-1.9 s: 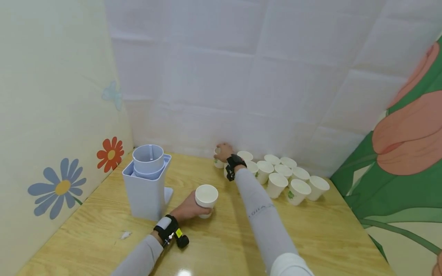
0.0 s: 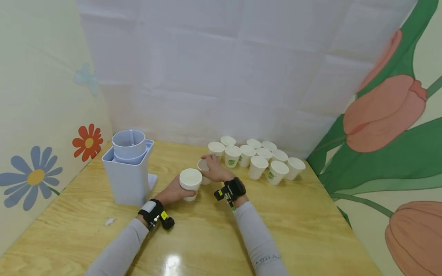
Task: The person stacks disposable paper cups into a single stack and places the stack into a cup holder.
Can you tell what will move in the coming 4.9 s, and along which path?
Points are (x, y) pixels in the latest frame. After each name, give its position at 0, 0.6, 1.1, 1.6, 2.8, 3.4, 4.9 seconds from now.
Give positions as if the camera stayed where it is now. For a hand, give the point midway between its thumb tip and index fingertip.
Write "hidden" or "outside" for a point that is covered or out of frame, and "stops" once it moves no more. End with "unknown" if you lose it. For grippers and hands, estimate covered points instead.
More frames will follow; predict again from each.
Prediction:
white paper cup with green logo: (204, 171) (207, 182) (213, 187) (218, 181) (198, 158) (192, 170) (189, 177)
right hand: (209, 166) (212, 175) (217, 174) (222, 168) (209, 152) (200, 162) (190, 173)

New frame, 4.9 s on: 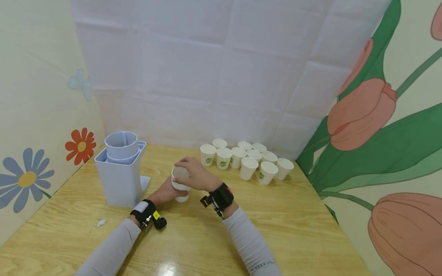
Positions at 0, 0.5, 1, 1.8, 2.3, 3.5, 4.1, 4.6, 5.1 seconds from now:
white paper cup with green logo: (207, 155) (207, 155) (207, 155) (207, 155) (204, 151) (200, 156) (203, 166) (207, 172) (212, 180)
right hand: (182, 172) (182, 176) (182, 172) (202, 153) (209, 147) (206, 155) (208, 158) (212, 165) (216, 175)

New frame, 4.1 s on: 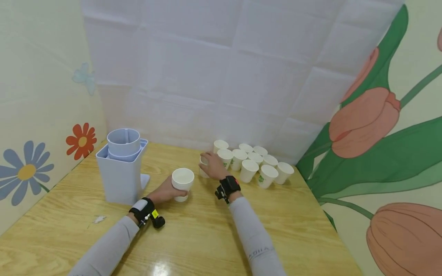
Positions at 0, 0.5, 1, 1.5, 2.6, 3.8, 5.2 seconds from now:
white paper cup with green logo: (204, 166) (208, 173) (213, 182) (214, 186) (207, 158) (190, 171) (185, 175)
right hand: (209, 159) (212, 166) (216, 176) (215, 178) (216, 150) (197, 163) (187, 171)

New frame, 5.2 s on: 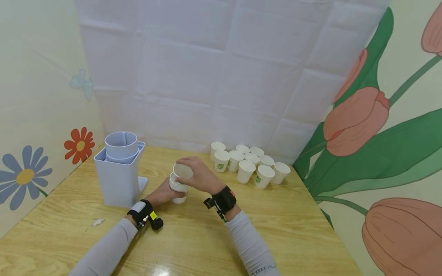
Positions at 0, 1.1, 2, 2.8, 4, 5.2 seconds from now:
white paper cup with green logo: (221, 161) (221, 161) (221, 161) (221, 159) (219, 168) (216, 180)
right hand: (184, 172) (181, 179) (195, 160) (222, 155) (218, 163) (221, 172)

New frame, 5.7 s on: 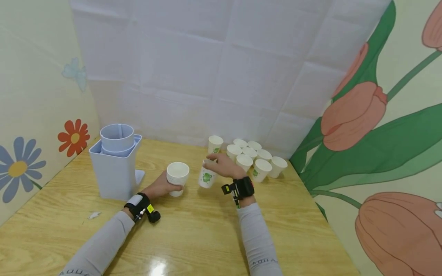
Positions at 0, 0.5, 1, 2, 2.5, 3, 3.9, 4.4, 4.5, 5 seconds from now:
white paper cup with green logo: (208, 174) (202, 160) (192, 158) (180, 166) (176, 171) (176, 173) hidden hidden hidden hidden
right hand: (214, 160) (216, 148) (207, 145) (184, 160) (179, 167) (178, 169) (187, 149) (208, 136) (210, 137) (215, 145)

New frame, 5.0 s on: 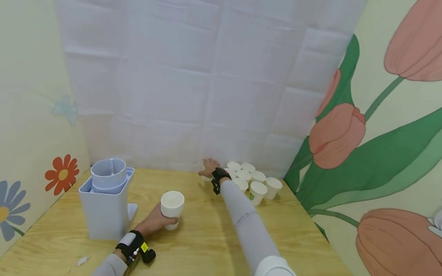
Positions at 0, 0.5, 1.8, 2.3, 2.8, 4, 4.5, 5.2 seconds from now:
white paper cup with green logo: (207, 176) (206, 175) (210, 188) (212, 197) (211, 205) (202, 204) (187, 218) (186, 215)
right hand: (209, 167) (209, 167) (213, 179) (215, 186) (211, 194) (205, 168) (194, 175) (190, 177)

